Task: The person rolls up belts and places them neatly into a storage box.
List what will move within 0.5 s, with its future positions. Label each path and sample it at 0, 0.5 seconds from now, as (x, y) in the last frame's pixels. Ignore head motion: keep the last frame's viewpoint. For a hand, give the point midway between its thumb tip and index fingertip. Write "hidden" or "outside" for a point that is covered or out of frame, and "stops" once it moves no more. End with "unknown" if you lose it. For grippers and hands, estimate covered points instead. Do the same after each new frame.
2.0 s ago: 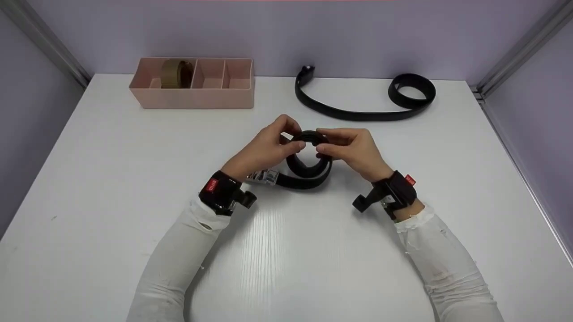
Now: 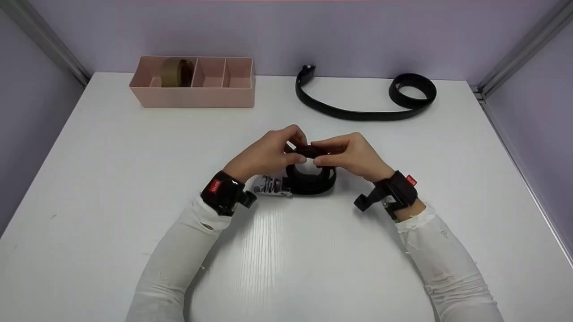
black belt with silver buckle: (308, 172) (309, 158)
left hand: (304, 153) (300, 137)
right hand: (312, 152) (319, 136)

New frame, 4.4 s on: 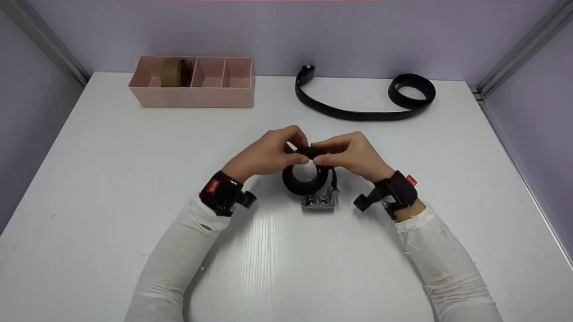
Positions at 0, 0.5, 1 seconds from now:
black belt with silver buckle: (308, 174) (307, 154) (305, 166)
left hand: (307, 153) (299, 134) (303, 145)
right hand: (313, 152) (316, 138) (313, 148)

